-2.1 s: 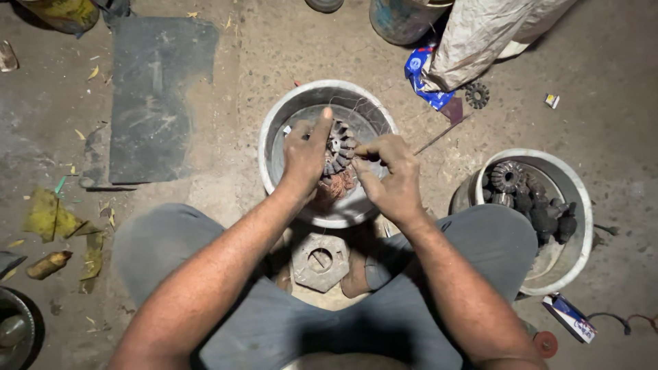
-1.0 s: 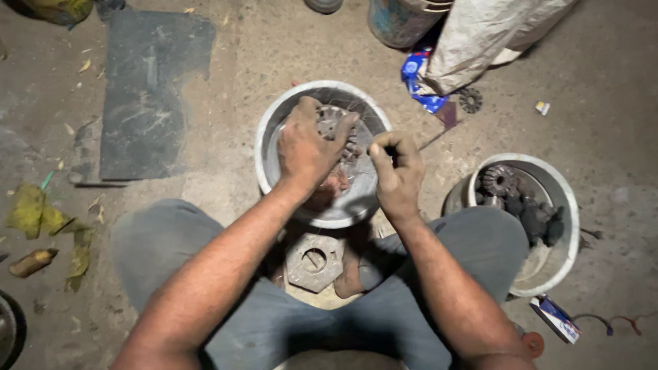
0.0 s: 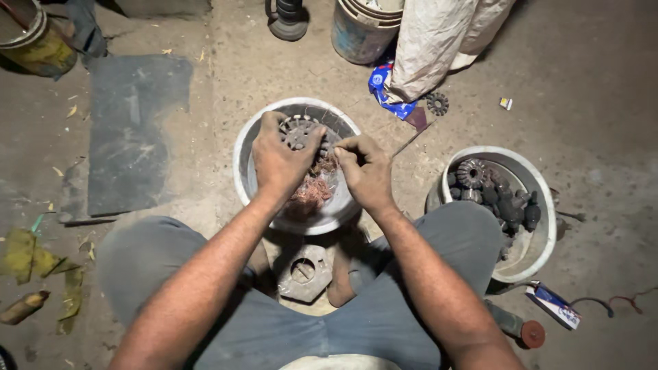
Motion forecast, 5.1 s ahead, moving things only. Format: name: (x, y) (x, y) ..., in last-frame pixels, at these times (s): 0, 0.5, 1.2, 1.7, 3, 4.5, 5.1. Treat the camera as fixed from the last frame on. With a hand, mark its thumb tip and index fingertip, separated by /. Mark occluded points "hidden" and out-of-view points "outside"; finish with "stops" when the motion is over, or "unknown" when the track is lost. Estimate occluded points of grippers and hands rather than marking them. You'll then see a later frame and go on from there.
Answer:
round toothed metal stator: (303, 139) (297, 135) (292, 137) (285, 125) (275, 127) (287, 130) (271, 116)
thin copper wire strand: (335, 148) (335, 141) (321, 142) (346, 137) (346, 127) (321, 143) (345, 129)
left hand: (321, 128)/(284, 119) (315, 125)/(283, 118) (308, 123)/(278, 120) (304, 118)/(267, 106) (289, 110)/(260, 106) (300, 118)/(271, 111) (291, 103)/(258, 98)
right hand: (338, 152)/(336, 149) (338, 146)/(339, 144) (329, 148)/(326, 141) (352, 141)/(353, 142) (358, 131)/(361, 114) (332, 141)/(329, 141) (355, 129)/(352, 135)

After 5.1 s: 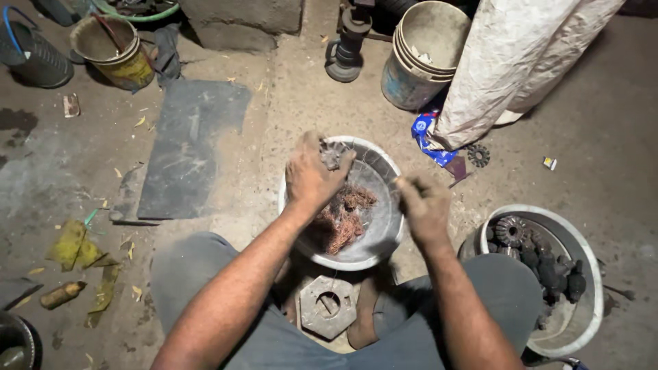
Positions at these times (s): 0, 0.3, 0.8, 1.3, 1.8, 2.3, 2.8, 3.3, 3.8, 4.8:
round toothed metal stator: (329, 159) (328, 166) (340, 173) (334, 174) (327, 162) (311, 159) (343, 173) (320, 163) (329, 165) (348, 190)
thin copper wire strand: (394, 179) (387, 182) (372, 187) (379, 193) (401, 181) (400, 182) (380, 184) (376, 189) (367, 191) hidden
left hand: (349, 150)/(320, 141) (344, 156)/(318, 149) (356, 162)/(330, 156) (346, 160)/(333, 160) (342, 152)/(321, 143) (328, 149)/(301, 143) (358, 168)/(330, 147) (337, 148)/(311, 145) (345, 152)/(316, 144) (367, 182)/(337, 172)
right hand: (403, 181)/(399, 186) (392, 191)/(397, 172) (377, 193)/(371, 190) (384, 198)/(381, 197) (402, 184)/(400, 185) (414, 190)/(415, 175) (385, 188)/(383, 184) (384, 191)/(382, 189) (373, 197)/(374, 185) (368, 210)/(389, 183)

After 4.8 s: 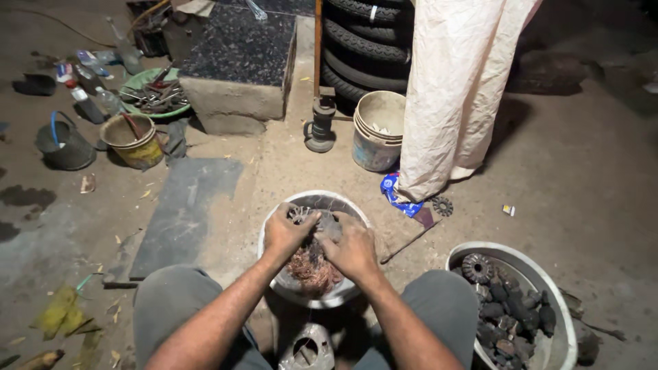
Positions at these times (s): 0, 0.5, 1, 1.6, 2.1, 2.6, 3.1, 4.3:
round toothed metal stator: (304, 220) (310, 234) (329, 217) (300, 204) (307, 191) (321, 193) (306, 183) (311, 184)
left hand: (320, 213)/(298, 209) (325, 243)/(312, 216) (317, 215)/(332, 208) (310, 201)/(307, 192) (317, 188)/(311, 179) (305, 176)/(318, 175) (291, 159)/(305, 163) (319, 180)/(316, 171)
right hand: (320, 233)/(337, 212) (330, 238)/(329, 231) (344, 215)/(341, 211) (313, 211)/(317, 211) (325, 204)/(327, 197) (341, 206)/(344, 200) (322, 186)/(322, 178) (332, 188)/(332, 180)

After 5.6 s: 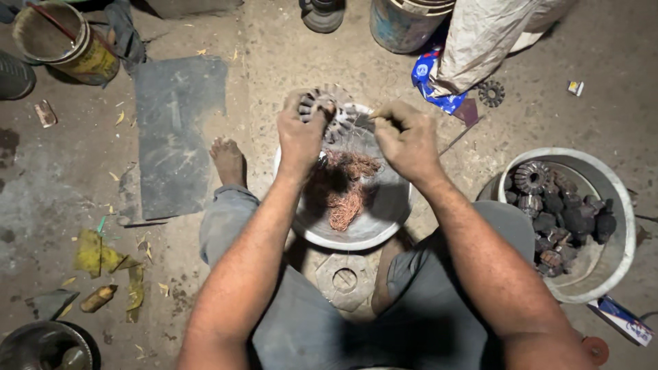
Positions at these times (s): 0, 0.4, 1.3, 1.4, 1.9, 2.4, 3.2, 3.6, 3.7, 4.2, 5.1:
round toothed metal stator: (327, 113) (308, 112) (329, 111) (324, 109) (302, 106) (309, 122) (286, 116) (283, 115) (296, 122) (306, 114) (306, 102)
left hand: (328, 104)/(323, 99) (308, 107)/(314, 97) (327, 100)/(321, 92) (322, 98)/(316, 89) (299, 101)/(294, 88) (313, 128)/(315, 118) (284, 110)/(280, 107) (288, 113)/(285, 108) (294, 118)/(292, 111) (311, 109)/(309, 100) (308, 82)/(280, 64)
right hand: (385, 120)/(383, 119) (375, 117)/(372, 109) (359, 122)/(359, 115) (361, 121)/(362, 113) (381, 113)/(382, 111) (339, 137)/(338, 133) (346, 126)/(342, 123) (343, 141)/(345, 118) (339, 144)/(339, 125) (361, 134)/(356, 128) (366, 127)/(370, 105)

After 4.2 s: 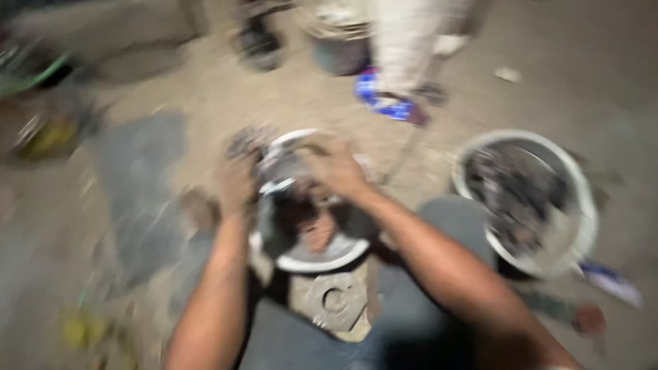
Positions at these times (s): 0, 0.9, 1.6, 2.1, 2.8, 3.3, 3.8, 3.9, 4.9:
round toothed metal stator: (253, 150) (249, 140) hidden hidden (260, 138) (276, 141) (275, 146) stops
thin copper wire strand: hidden hidden hidden hidden (311, 137) (302, 144) (314, 141) (309, 152) (310, 146)
left hand: (256, 145)/(253, 137) (246, 122)/(217, 111) (263, 120)/(251, 117) (258, 127)/(255, 125) (259, 130)/(249, 125) (268, 142)/(263, 127) stops
right hand: (305, 159)/(301, 155) (308, 152)/(307, 131) unknown

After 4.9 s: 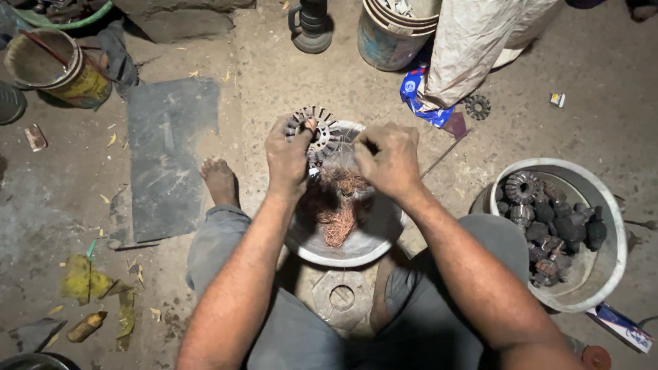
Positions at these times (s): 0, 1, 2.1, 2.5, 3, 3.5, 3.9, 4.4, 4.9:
thin copper wire strand: (354, 141) (343, 140) (353, 138) (344, 147) (353, 140) (350, 142) (351, 143) (339, 148) (343, 150)
left hand: (313, 125)/(311, 117) (312, 127)/(304, 115) (312, 130)/(308, 120) (302, 127)/(299, 121) (312, 130)/(306, 123) (319, 131)/(315, 126) (302, 128)/(296, 119) (303, 133)/(299, 120) (309, 129)/(306, 119)
right hand: (357, 147)/(359, 147) (348, 145)/(349, 140) (358, 143)/(356, 142) (354, 149)/(354, 150) (361, 141)/(360, 135) (354, 146)/(353, 145) (360, 146)/(360, 144) (345, 153)/(345, 148) (349, 151)/(351, 152)

